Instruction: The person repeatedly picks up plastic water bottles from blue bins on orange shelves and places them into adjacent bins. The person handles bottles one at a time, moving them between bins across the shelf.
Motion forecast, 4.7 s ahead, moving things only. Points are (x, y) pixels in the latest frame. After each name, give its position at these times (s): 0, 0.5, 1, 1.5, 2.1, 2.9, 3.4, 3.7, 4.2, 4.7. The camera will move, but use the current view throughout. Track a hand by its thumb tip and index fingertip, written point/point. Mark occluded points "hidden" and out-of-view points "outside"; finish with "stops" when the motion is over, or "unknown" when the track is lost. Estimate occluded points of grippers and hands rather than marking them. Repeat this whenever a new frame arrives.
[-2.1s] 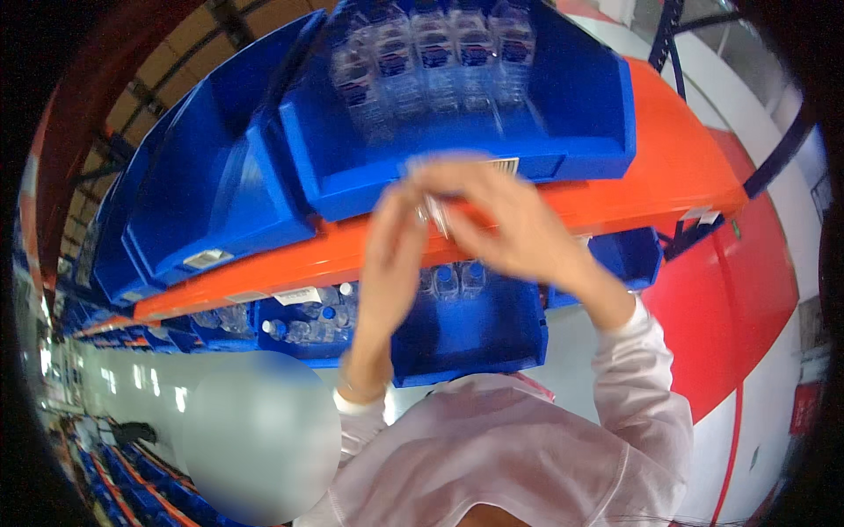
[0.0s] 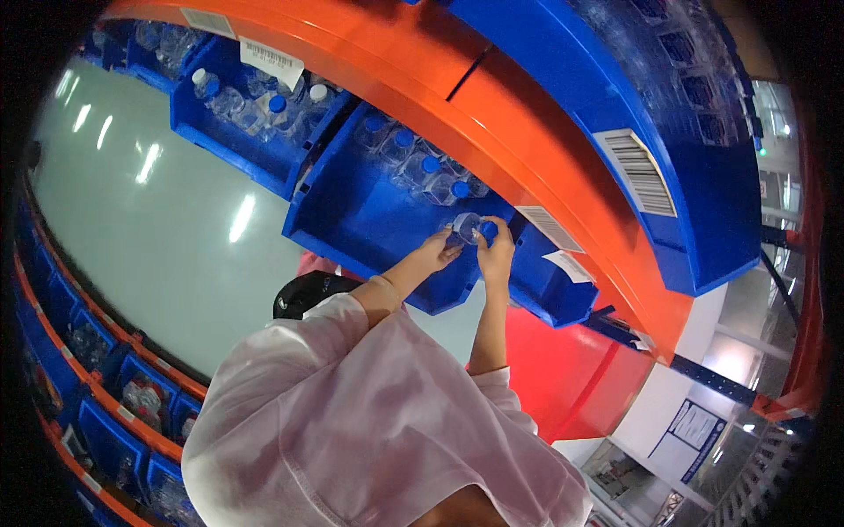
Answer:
clear water bottle with blue cap: (470, 231) (473, 213) (477, 209) (472, 204) stops
clear water bottle with blue cap: (699, 129) (699, 129) (699, 129) (699, 129) (697, 115) (738, 427) (396, 262) (366, 185) (355, 165) (363, 164)
left hand: (450, 226)/(454, 230) (454, 217)/(457, 220) (451, 217)/(453, 217) (517, 275)/(529, 280) (686, 159)/(691, 145) (685, 371)/(781, 371) (361, 266)/(379, 217) (357, 201)/(343, 171) (335, 179)/(350, 176) (330, 182)/(344, 182)
right hand: (481, 234)/(489, 219) (483, 219)/(490, 205) (473, 215)/(494, 198) (478, 298)/(500, 248) (736, 122)/(756, 118) (741, 476)/(758, 488) (421, 291)/(450, 258) (370, 201)/(384, 181) (344, 168)/(355, 151) (347, 184)/(378, 160)

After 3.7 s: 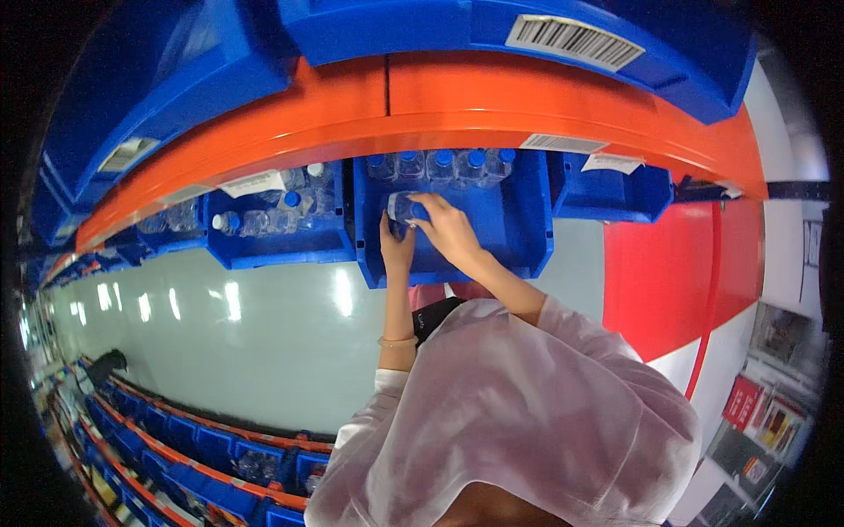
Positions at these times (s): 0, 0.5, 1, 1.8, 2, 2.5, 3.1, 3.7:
clear water bottle with blue cap: (405, 211) (385, 202) stops
clear water bottle with blue cap: hidden hidden hidden outside outside hidden (512, 261) (423, 220)
left hand: (411, 225)/(384, 210) (383, 220)/(394, 209) (382, 224)/(393, 217) outside outside unknown
right hand: (417, 221)/(417, 198) (381, 208)/(380, 190) (392, 219)/(401, 184) unknown

